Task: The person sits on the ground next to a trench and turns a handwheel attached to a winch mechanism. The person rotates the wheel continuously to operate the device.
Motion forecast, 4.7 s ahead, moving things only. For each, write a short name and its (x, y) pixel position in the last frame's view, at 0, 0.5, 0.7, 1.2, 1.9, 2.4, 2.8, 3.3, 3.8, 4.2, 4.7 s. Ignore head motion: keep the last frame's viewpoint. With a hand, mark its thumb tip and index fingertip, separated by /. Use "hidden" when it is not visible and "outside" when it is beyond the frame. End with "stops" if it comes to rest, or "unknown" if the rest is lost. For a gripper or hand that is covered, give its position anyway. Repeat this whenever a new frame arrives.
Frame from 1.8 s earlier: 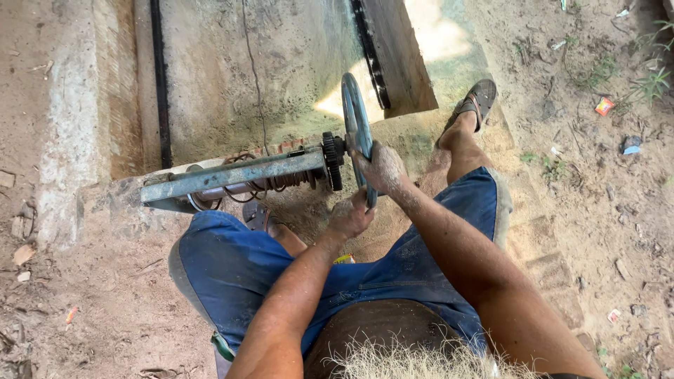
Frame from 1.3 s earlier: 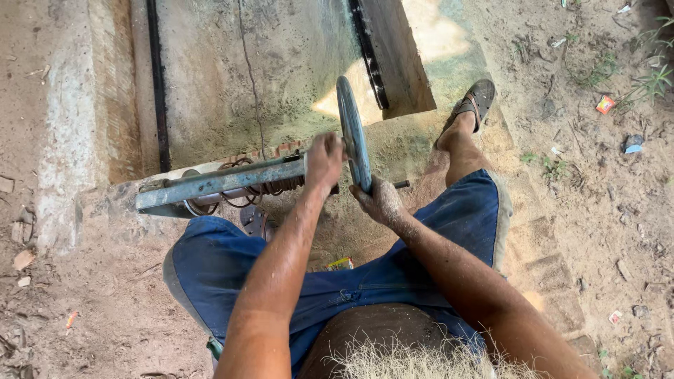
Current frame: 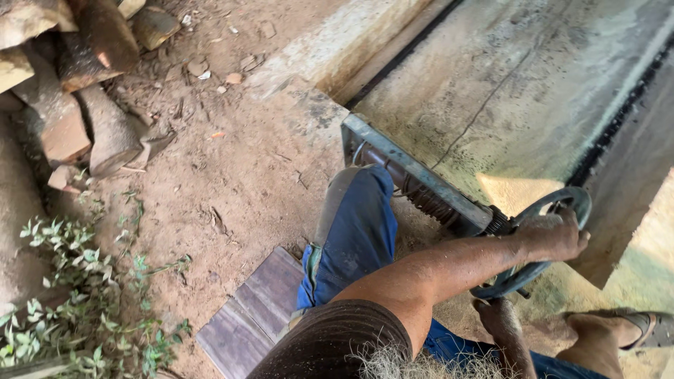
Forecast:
blue metal handwheel: (532, 242) (531, 230) (528, 232) (517, 228) (511, 238) (511, 242) (514, 244) (522, 246) (516, 242) (520, 243) (521, 246)
left hand: (572, 240)/(573, 219) (539, 244)/(561, 228) (533, 252)/(552, 238) (490, 265)/(511, 261) (477, 297)/(487, 282) (463, 298)/(477, 287) (468, 278)/(466, 269) (545, 211)/(529, 201) (513, 225)/(544, 220) (508, 220)/(544, 234) (508, 244)/(550, 255)
right hand: (475, 292)/(478, 286) (581, 242)/(583, 240) (556, 216)/(573, 213) (535, 200)/(538, 203) (531, 206)/(552, 210) (528, 233)/(550, 225) (520, 239)/(543, 232) (515, 254)/(546, 249) (517, 256)/(547, 253) (503, 265)/(528, 260) (478, 292)/(494, 281)

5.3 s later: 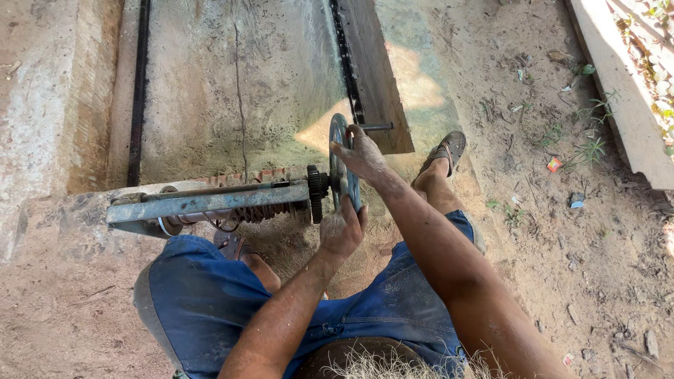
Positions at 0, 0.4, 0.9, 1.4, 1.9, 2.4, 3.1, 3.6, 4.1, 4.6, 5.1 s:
blue metal handwheel: (344, 177) (348, 193) (336, 168) (341, 170) (340, 173) (340, 174) (344, 176) (338, 178) (337, 177) (340, 173) (340, 165)
left hand: (365, 210)/(348, 193) (366, 253)/(345, 221) (335, 209)/(327, 195) (340, 142)/(331, 145) (342, 173)/(355, 155) (366, 215)/(359, 194) (362, 238)/(354, 223) (345, 229)/(346, 246) (328, 196)/(332, 188) (343, 141)/(351, 119) (334, 149)/(359, 133)
right hand: (335, 146)/(350, 131) (346, 160)/(354, 145) (335, 176)/(356, 153) (344, 214)/(366, 181) (349, 235)/(366, 197) (360, 162)/(365, 151) (334, 136)/(351, 127) (333, 142)/(347, 128) (336, 161)/(350, 139) (340, 187)/(353, 162) (341, 207)/(352, 190)

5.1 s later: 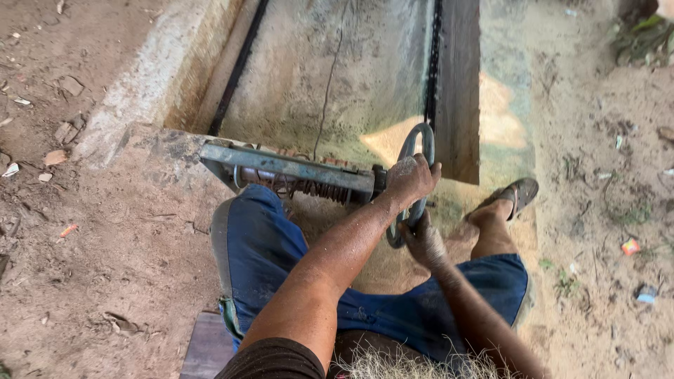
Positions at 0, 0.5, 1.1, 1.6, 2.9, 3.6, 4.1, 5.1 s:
blue metal handwheel: (411, 185) (412, 182) (424, 189) (423, 190) (415, 184) (416, 188) (405, 184) (425, 179)
left hand: (409, 169)/(439, 162) (431, 198)/(411, 183) (436, 242)/(424, 228) (433, 259)/(425, 224) (418, 166)/(438, 156) (436, 202)/(424, 188) (422, 229)/(413, 200) (423, 172)/(424, 178)
right hand: (400, 224)/(414, 212) (449, 166)/(449, 159) (431, 151)/(443, 149) (433, 157)/(444, 150) (414, 219)/(437, 194) (456, 191)/(464, 182) (413, 155)/(426, 142) (435, 188)/(463, 179)

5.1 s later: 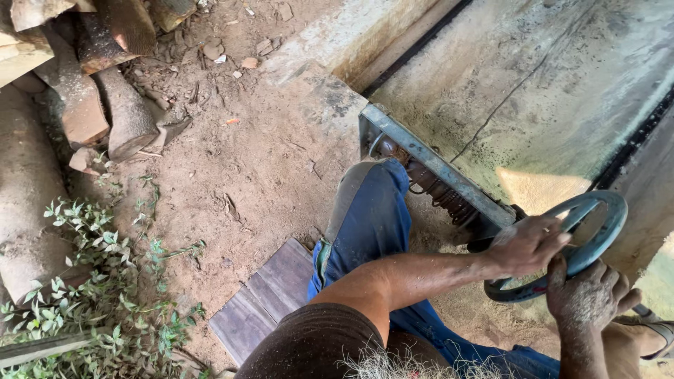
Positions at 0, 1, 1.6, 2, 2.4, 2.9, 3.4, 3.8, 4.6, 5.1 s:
blue metal handwheel: (556, 245) (563, 241) (558, 239) (553, 245) (550, 243) (541, 241) (542, 242) (540, 241) (541, 240) (546, 234)
left hand: (568, 238)/(559, 243) (584, 259)/(602, 245) (531, 279)/(560, 277) (535, 310)/(533, 282) (523, 305)/(530, 280) (478, 290)/(476, 280) (542, 224)/(544, 226) (595, 221)/(573, 212) (572, 244)/(552, 237) (543, 270)/(542, 237)
right hand: (559, 260)/(595, 270) (514, 307)/(554, 284) (640, 262)/(641, 263) (591, 215)/(600, 217) (592, 209)/(598, 208) (556, 238)/(578, 234) (515, 263)/(529, 262) (500, 275)/(519, 275) (515, 291)/(508, 284) (571, 210)/(585, 214)

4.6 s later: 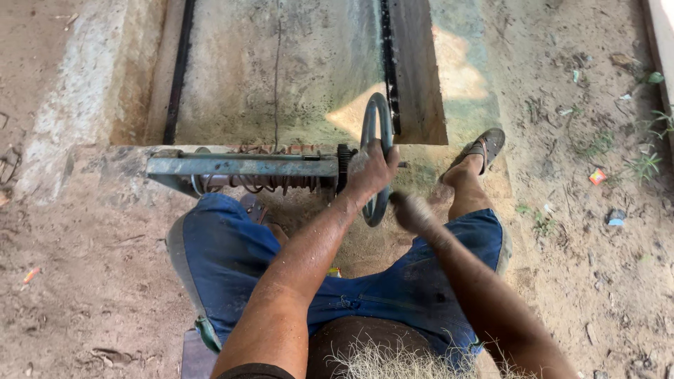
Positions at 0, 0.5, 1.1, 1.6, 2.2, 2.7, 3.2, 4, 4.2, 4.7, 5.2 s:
left hand: (394, 147)/(382, 149) (391, 183)/(373, 158) (385, 211)/(367, 181) (380, 220)/(373, 198) (365, 193)/(365, 197) (359, 138)/(364, 144) (399, 102)/(380, 103) (380, 139)/(391, 122) (374, 146)/(386, 132) (397, 173)/(377, 148) (395, 207)/(383, 184)
right hand: (397, 205)/(391, 203) (372, 124)/(386, 116) (370, 112)/(386, 102) (373, 119)/(386, 105) (374, 143)/(395, 117) (378, 162)/(400, 139) (381, 182)/(406, 160) (391, 182)/(383, 180) (433, 152)/(409, 153) (394, 117)/(398, 115) (369, 128)/(386, 130)

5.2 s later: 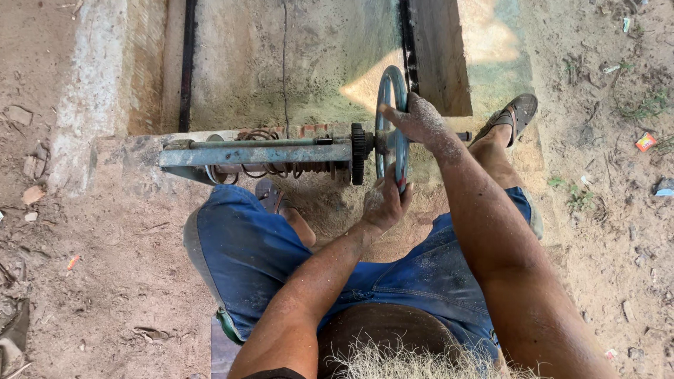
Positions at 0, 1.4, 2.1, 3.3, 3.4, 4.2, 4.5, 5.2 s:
blue metal handwheel: (392, 138) (392, 131) (387, 131) (390, 134) (394, 136) (408, 126) (401, 126) (411, 115)
left hand: (412, 189)/(398, 166) (402, 95)/(383, 92) (407, 120)/(392, 98) (411, 185)/(398, 168) (412, 187)/(399, 169) (405, 160)/(416, 150) (392, 118)/(397, 120) (415, 80)/(439, 61)
right hand: (381, 107)/(400, 108) (376, 208)/(387, 168) (384, 216)/(382, 194) (386, 93)/(395, 93) (390, 94)/(397, 94) (415, 131)/(421, 104) (397, 153)/(412, 140) (397, 177)/(405, 173)

